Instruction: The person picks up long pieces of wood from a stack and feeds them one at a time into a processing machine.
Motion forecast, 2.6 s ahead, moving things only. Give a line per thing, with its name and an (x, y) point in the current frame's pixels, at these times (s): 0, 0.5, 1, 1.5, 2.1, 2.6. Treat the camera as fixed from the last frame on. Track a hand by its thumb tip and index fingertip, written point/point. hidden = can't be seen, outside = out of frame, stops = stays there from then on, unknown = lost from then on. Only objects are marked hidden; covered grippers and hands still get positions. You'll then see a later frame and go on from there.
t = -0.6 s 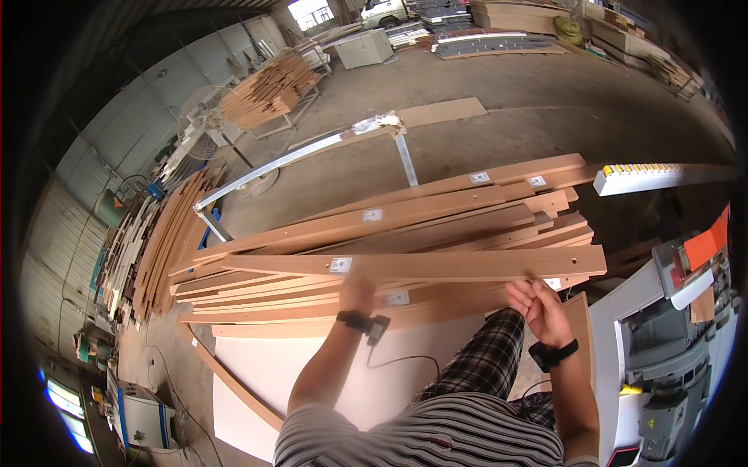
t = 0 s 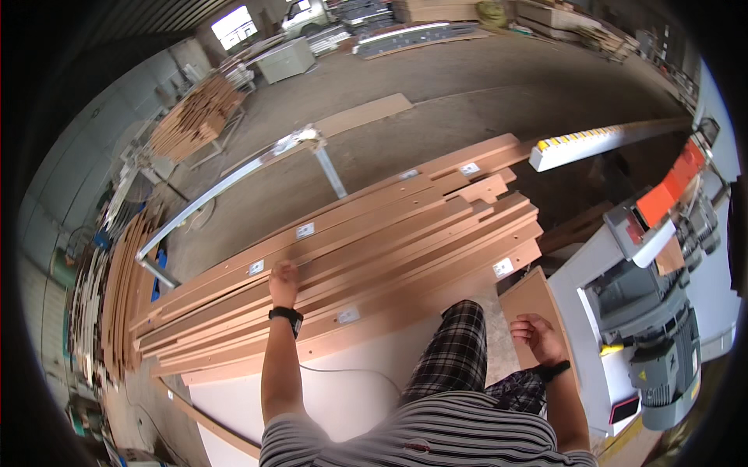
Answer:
long brown wooden plank: hidden hidden hidden hidden (670, 236) (619, 228)
left hand: (293, 264)/(290, 261) (330, 266)/(315, 252) (331, 287)/(309, 269) unknown
right hand: (536, 313)/(523, 315) (537, 359)/(538, 357) (515, 377)/(522, 367) (512, 377)/(519, 368) (528, 377)/(535, 367) (617, 282)/(602, 286)

